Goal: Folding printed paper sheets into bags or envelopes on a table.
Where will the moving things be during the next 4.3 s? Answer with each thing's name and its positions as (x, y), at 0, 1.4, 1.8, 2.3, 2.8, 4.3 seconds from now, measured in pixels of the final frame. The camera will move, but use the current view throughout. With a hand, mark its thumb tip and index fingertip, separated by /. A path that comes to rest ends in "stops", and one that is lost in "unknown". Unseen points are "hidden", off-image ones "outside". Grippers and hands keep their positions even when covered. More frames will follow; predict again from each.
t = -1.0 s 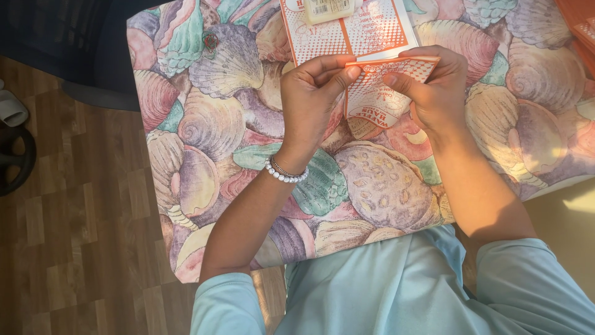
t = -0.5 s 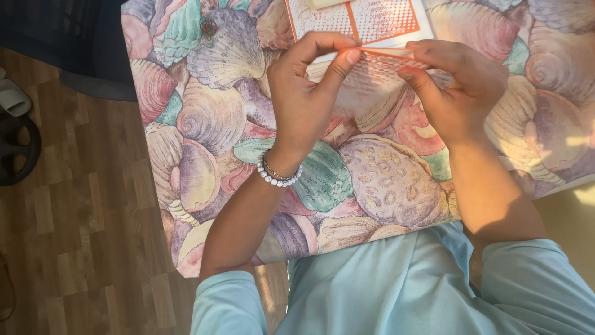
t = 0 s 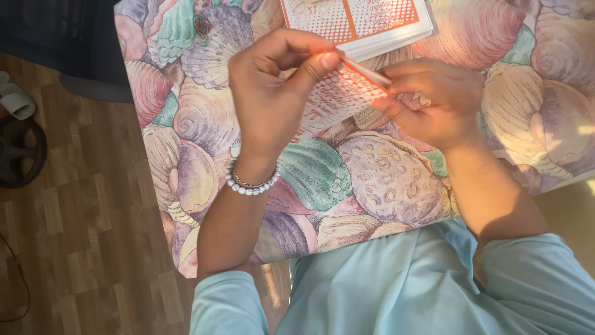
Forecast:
orange and white printed Waffle Haus paper bag: (338, 98) (360, 82) (359, 79) (372, 105) (399, 120) (403, 80)
left hand: (335, 51)/(327, 48) (333, 51)/(330, 50) (332, 48)/(327, 48) (349, 64)/(339, 57) (361, 90)/(355, 87) (348, 60)/(348, 75)
right hand: (373, 101)/(387, 86) (408, 59)/(417, 44) (408, 54)/(416, 47) (424, 47)/(429, 41) (381, 88)/(395, 59) (408, 88)/(410, 99)

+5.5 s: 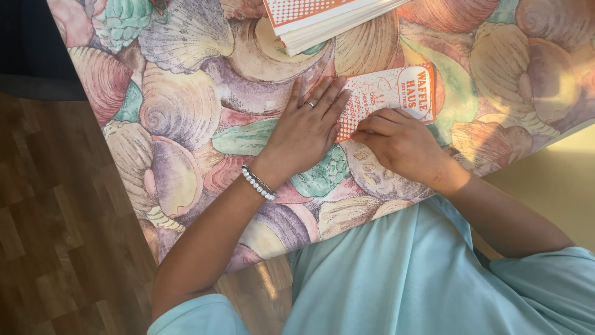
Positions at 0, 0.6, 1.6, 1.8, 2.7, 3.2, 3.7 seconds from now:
left hand: (339, 124)/(349, 93) (338, 135)/(348, 97) (344, 137)/(362, 99) stops
right hand: (362, 139)/(354, 138) (391, 136)/(386, 133) (413, 135)/(406, 129) (415, 135)/(410, 129) (417, 127)/(412, 124) (391, 91)/(380, 77) (411, 135)/(398, 126)

